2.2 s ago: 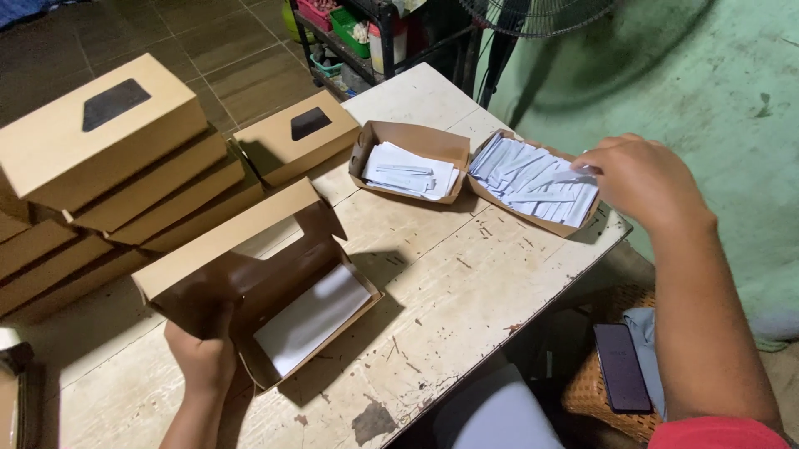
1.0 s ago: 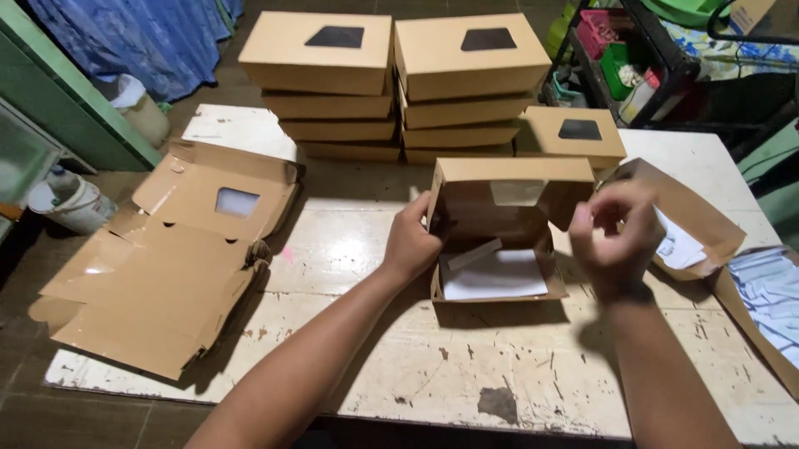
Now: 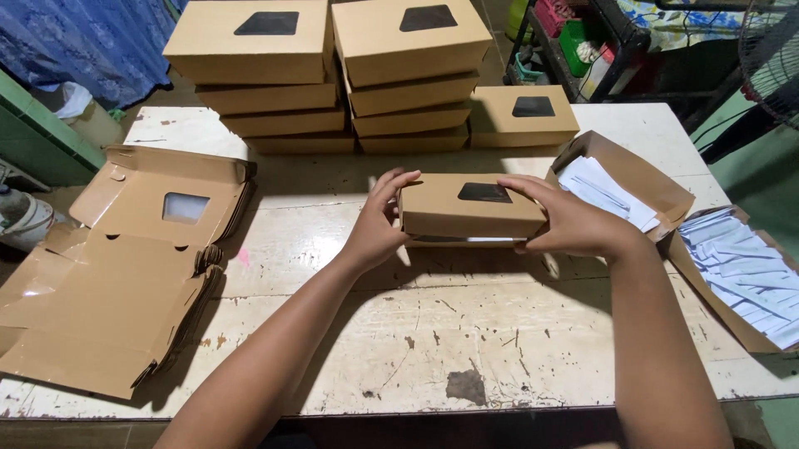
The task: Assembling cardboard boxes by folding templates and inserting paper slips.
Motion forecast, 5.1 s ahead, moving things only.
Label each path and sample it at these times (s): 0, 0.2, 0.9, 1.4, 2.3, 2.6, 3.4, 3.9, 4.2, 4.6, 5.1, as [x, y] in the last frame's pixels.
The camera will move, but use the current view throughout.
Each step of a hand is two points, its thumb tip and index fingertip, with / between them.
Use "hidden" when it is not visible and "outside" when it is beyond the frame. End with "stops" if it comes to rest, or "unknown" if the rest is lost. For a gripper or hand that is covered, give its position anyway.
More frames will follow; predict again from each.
brown cardboard box with window lid: [471, 210] [477, 208] [473, 209] [469, 204] [497, 219] [499, 220] [497, 224] [501, 226] [501, 224] [481, 224] [450, 220]
left hand: [429, 234]/[420, 176] [437, 248]/[426, 177] [440, 252]/[427, 190] [435, 248]/[422, 193] [420, 237]/[425, 187] [428, 234]/[430, 179] [435, 242]/[439, 188] [426, 243]/[441, 192] [424, 242]/[443, 199] [433, 227]/[422, 192] [399, 237]/[381, 158]
right hand: [517, 252]/[500, 179] [516, 248]/[512, 176] [521, 258]/[503, 188] [520, 245]/[505, 180] [462, 253]/[472, 208] [465, 254]/[472, 209] [459, 260]/[468, 211] [466, 273]/[464, 211] [466, 265]/[461, 212] [466, 223]/[480, 177] [462, 207]/[492, 164]

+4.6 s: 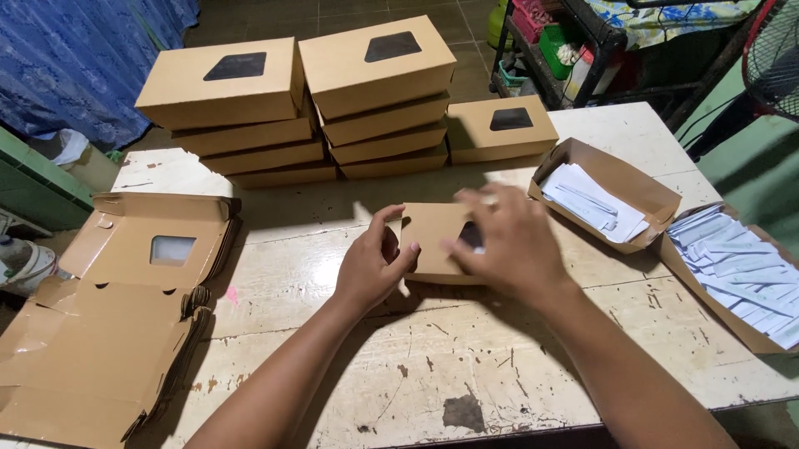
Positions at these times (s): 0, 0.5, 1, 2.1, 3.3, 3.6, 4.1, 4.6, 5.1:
brown cardboard box with window lid: [464, 242] [435, 241] [437, 245] [481, 276] [506, 114] stops
left hand: [416, 249]/[403, 213] [382, 262]/[358, 185] [385, 258]/[385, 230] [386, 230]/[401, 227] [394, 238]/[407, 240] [395, 239]/[408, 241] [426, 300]/[428, 285] [160, 218]/[207, 214] [182, 238]/[182, 202]
right hand: [448, 243]/[459, 195] [442, 228]/[468, 182] [458, 216]/[487, 213] [477, 331]/[445, 223] [481, 152]/[474, 92] [422, 244]/[420, 208] [424, 230]/[422, 219] stops

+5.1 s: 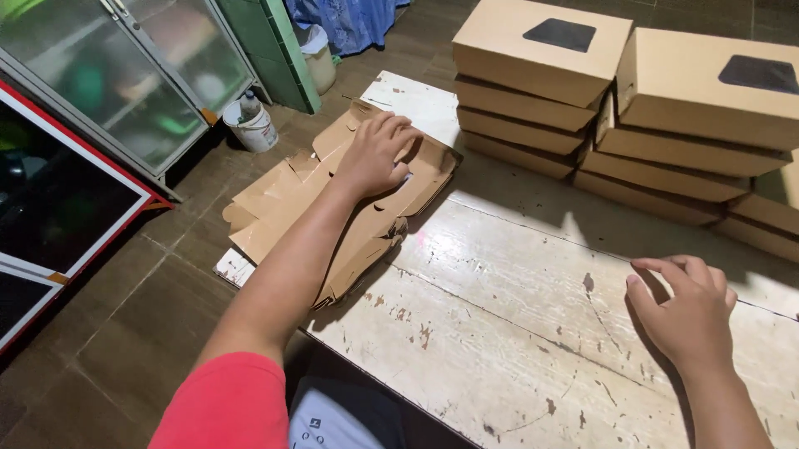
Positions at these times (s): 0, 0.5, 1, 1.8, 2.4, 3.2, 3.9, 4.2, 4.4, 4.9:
flat cardboard box template: [335, 206] [326, 201] [300, 183] [618, 357] [602, 354] [603, 342] [607, 344] [605, 348] [599, 348] [607, 350]
left hand: [404, 166]/[419, 136] [371, 139]/[376, 124] [348, 79]/[352, 92] [554, 262]/[642, 170] [638, 384]/[698, 328] [654, 359]/[670, 317] [656, 358]/[671, 318] [667, 366]/[686, 321] [658, 365]/[656, 328] [635, 339]/[668, 313]
right hand: [635, 281]/[631, 269] [634, 279]/[631, 268] [640, 277]/[633, 267] [798, 290]/[764, 273] [743, 341]/[739, 304] [729, 342]/[761, 371] [773, 354]/[752, 347] [760, 344]/[748, 314] [752, 346]/[737, 309] [722, 323]/[737, 319]

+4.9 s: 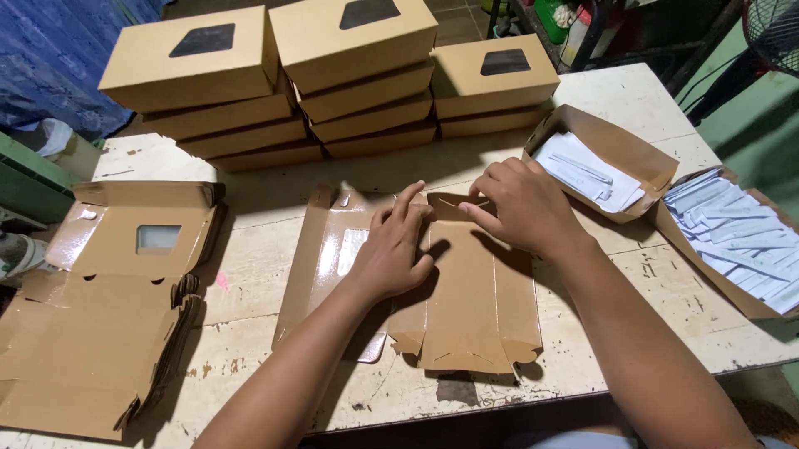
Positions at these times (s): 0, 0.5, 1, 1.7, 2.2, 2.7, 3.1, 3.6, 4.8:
flat cardboard box template: [409, 278] [410, 280] [409, 279] [439, 284] [438, 285] [438, 284] [435, 287] [441, 299] [442, 310]
left hand: [424, 256]/[430, 223] [412, 245]/[430, 212] [402, 259]/[447, 205] [440, 259]/[407, 199] [446, 252]/[413, 200] [444, 255]/[413, 202] [442, 240]/[415, 202] [437, 254]/[425, 213] [434, 244]/[419, 236]
right hand: [466, 207]/[477, 198] [446, 236]/[469, 242] [450, 248]/[462, 236] [506, 215]/[511, 220] [486, 219]/[479, 217] [467, 232]/[470, 237] [448, 246]/[451, 219] [487, 232]/[475, 207] [448, 236]/[451, 224]

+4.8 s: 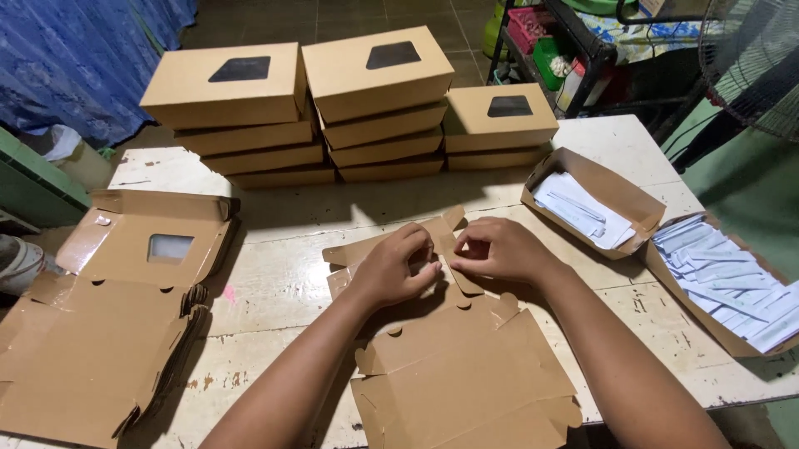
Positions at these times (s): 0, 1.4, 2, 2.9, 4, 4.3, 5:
flat cardboard box template: [443, 334] [453, 338] [459, 337] [460, 333] [462, 328] stops
left hand: [438, 269]/[424, 261] [439, 277]/[432, 258] [436, 276]/[429, 273] [422, 242]/[417, 239] [421, 248]/[423, 213] [392, 234]/[402, 204] [404, 247]/[413, 253]
right hand: [452, 263]/[454, 252] [482, 245]/[473, 221] [464, 243]/[461, 232] [457, 259]/[447, 228] [448, 276]/[446, 228] [447, 278]/[449, 222] [455, 280]/[457, 254]

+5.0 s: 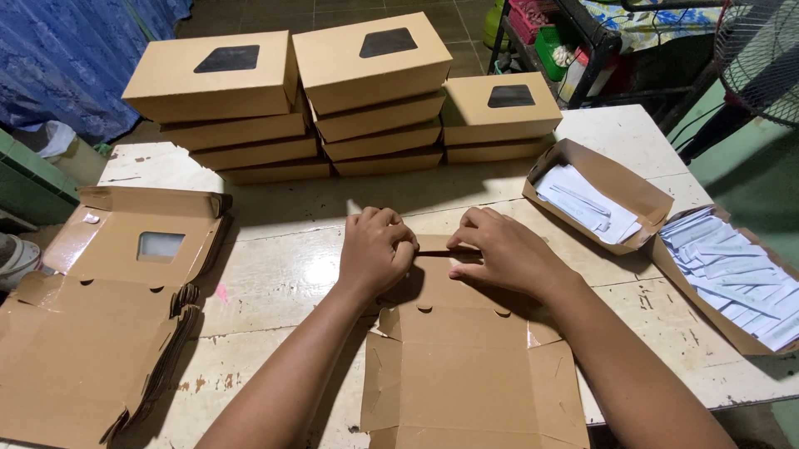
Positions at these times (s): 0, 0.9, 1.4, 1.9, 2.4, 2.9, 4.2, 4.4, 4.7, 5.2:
flat cardboard box template: [464, 327] [467, 329] [468, 328] [466, 329] [459, 328] [457, 332] [445, 309] [447, 310] [449, 309] [449, 304]
left hand: [402, 245]/[411, 251] [404, 238]/[414, 216] [401, 263]/[405, 229] [424, 287]/[420, 280] [425, 285]/[428, 253] [400, 262]/[409, 230] [408, 247]/[412, 233] [407, 248]/[406, 233] [402, 253]/[407, 234] [406, 255]/[407, 213]
right hand: [455, 278]/[457, 251] [474, 233]/[460, 215] [462, 243]/[459, 229] [452, 253]/[453, 231] [454, 254]/[455, 232] [442, 320]/[430, 261] [440, 278]/[456, 235] [441, 284]/[433, 244] [431, 322]/[410, 258] [424, 330]/[419, 250]

